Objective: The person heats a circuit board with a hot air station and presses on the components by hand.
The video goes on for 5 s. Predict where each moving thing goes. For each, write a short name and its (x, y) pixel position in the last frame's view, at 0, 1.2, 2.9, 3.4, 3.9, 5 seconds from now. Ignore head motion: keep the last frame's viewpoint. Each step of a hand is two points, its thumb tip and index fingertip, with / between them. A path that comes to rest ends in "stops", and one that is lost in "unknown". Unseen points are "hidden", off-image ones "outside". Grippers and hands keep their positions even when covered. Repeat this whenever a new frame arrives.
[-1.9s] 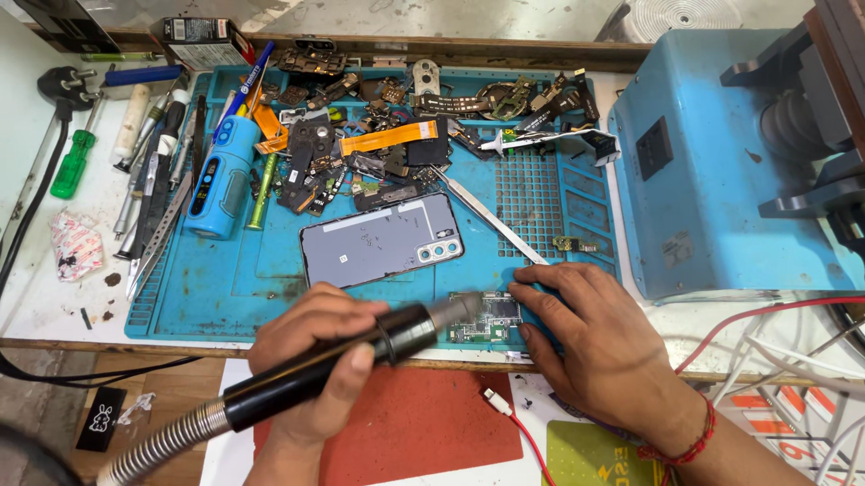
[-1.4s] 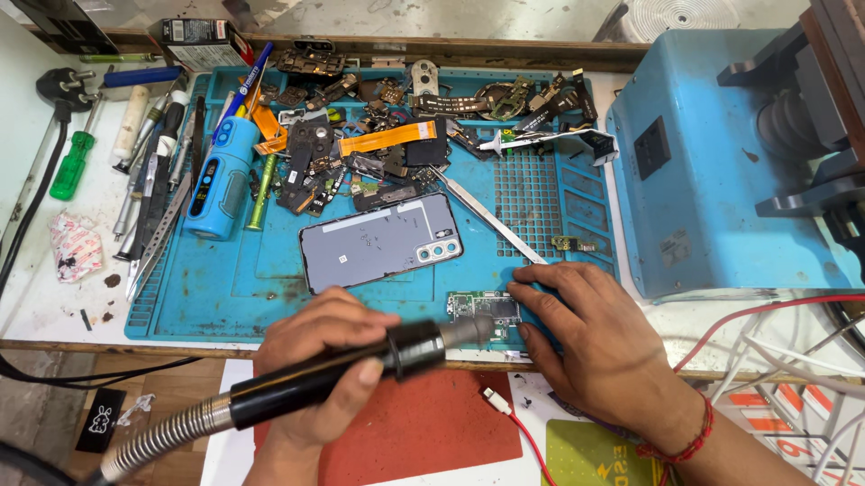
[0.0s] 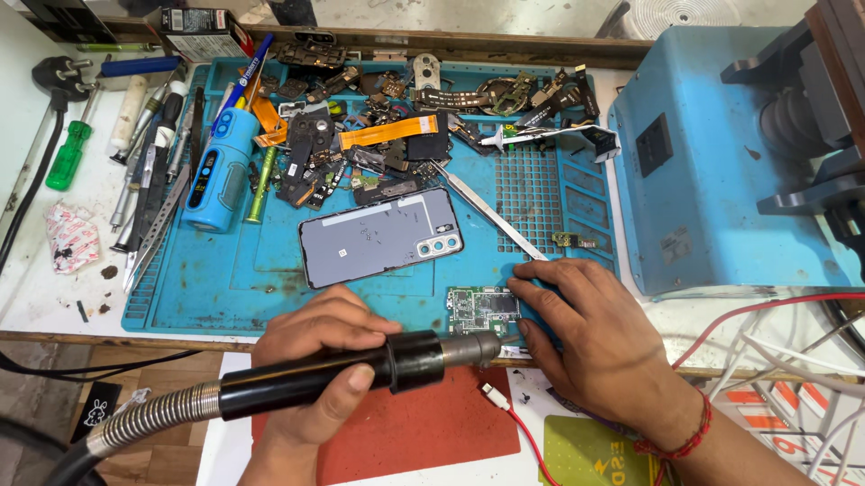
black hot air gun with metal nozzle and hose: (328, 378) (326, 369) (343, 333) (338, 374) (339, 383) (326, 387)
left hand: (372, 370)/(377, 338) (373, 346)/(369, 325) (380, 316)/(378, 311) (368, 360)/(367, 339) (373, 374)/(371, 345) (371, 361)/(366, 343)

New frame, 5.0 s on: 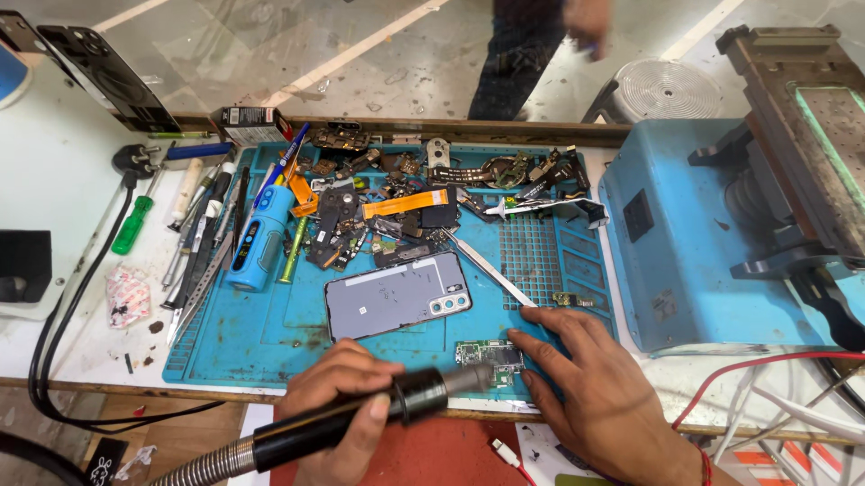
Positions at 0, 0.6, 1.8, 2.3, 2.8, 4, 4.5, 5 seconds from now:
right hand: (528, 380)/(517, 332) (529, 379)/(520, 335) (537, 392)/(532, 349) (543, 394)/(528, 356) (553, 389)/(547, 346) (528, 379)/(517, 338) (538, 388)/(524, 350) outside

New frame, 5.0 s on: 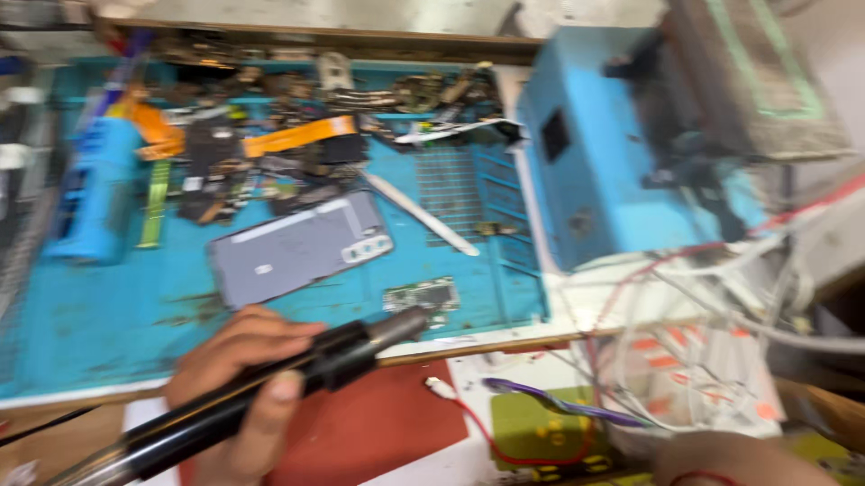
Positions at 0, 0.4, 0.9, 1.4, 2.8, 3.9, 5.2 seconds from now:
black hot air gun with metal nozzle and hose: (257, 394) (250, 399) (258, 401) (241, 400) (213, 380) (177, 351) (214, 370)
left hand: (299, 372)/(304, 341) (287, 368)/(292, 337) (286, 365)/(286, 341) (285, 366)/(289, 342) (262, 355)/(267, 337) (235, 336)/(241, 320) (259, 339)/(262, 326)
right hand: (449, 457)/(426, 441) (503, 469)/(483, 452) (450, 301)/(438, 265) (451, 298)/(437, 262) (442, 323)/(431, 277) (428, 329)/(418, 284) (441, 322)/(434, 284)

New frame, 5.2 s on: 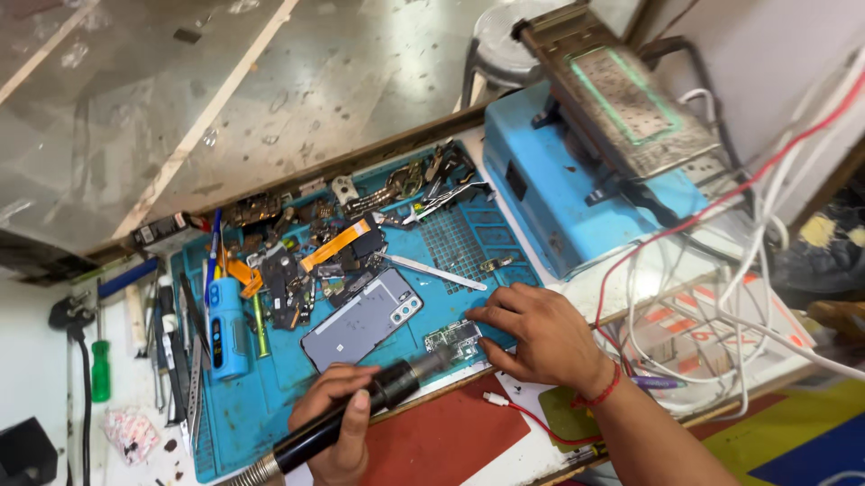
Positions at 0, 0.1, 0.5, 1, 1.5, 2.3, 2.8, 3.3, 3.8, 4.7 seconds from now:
left hand: (367, 388)/(365, 380) (371, 388)/(369, 380) (371, 383)/(371, 377) (379, 391)/(371, 378) (381, 397)/(376, 380) (369, 385)/(371, 379) (381, 386)/(378, 373) (389, 391)/(385, 376) (383, 392)/(383, 379) (375, 391)/(375, 385)

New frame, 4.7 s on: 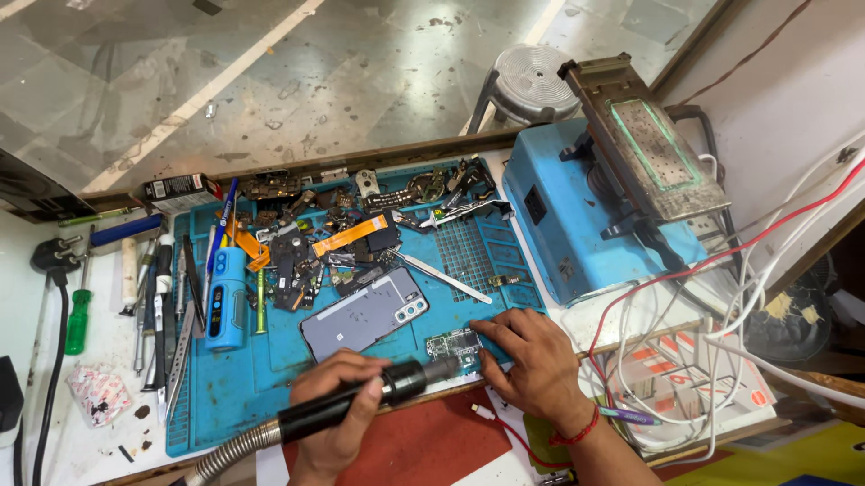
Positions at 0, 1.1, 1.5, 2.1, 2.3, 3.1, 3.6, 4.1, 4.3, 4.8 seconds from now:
black hot air gun with metal nozzle and hose: (351, 401) (354, 383) (360, 394) (344, 385) (345, 395) (354, 376) (331, 284) (381, 297) (393, 295) (392, 290)
left hand: (373, 376)/(371, 371) (386, 377)/(379, 354) (393, 379)/(383, 361) (377, 367)/(369, 358) (378, 378)/(371, 366) (381, 359)/(382, 350) (363, 282)/(382, 280) (417, 296)/(409, 309) (435, 285)/(423, 300) (437, 285)/(423, 302)

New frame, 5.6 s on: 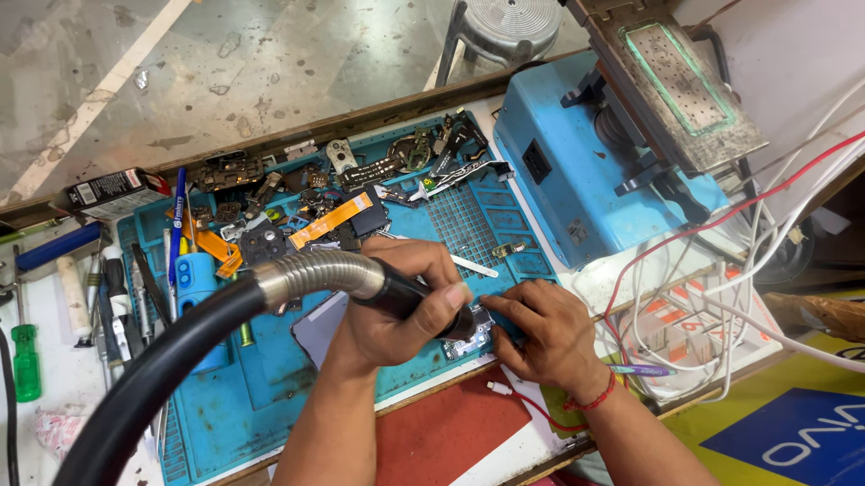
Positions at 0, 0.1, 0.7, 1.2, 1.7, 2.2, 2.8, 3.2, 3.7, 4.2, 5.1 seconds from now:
black hot air gun with metal nozzle and hose: (412, 297) (408, 295) (415, 288) (416, 288) (411, 288) (407, 286) (408, 383) (422, 472) (367, 416) (361, 414) (375, 403)
left hand: (457, 287)/(438, 304) (455, 284)/(440, 302) (461, 274)/(440, 295) (458, 274)/(440, 294) (453, 277)/(442, 294) (445, 270)/(437, 291) (422, 361)/(426, 359) (435, 471)/(422, 437) (409, 385)/(393, 353) (417, 375)/(401, 346) (426, 367)/(408, 341)
right hand: (498, 328)/(487, 298) (498, 328)/(487, 298) (499, 328)/(486, 299) (500, 328)/(487, 298) (498, 329)/(487, 297) (498, 330)/(487, 296) (502, 372)/(513, 310) (463, 450)/(468, 428) (501, 354)/(511, 309) (493, 351)/(501, 307) (491, 350)/(494, 311)

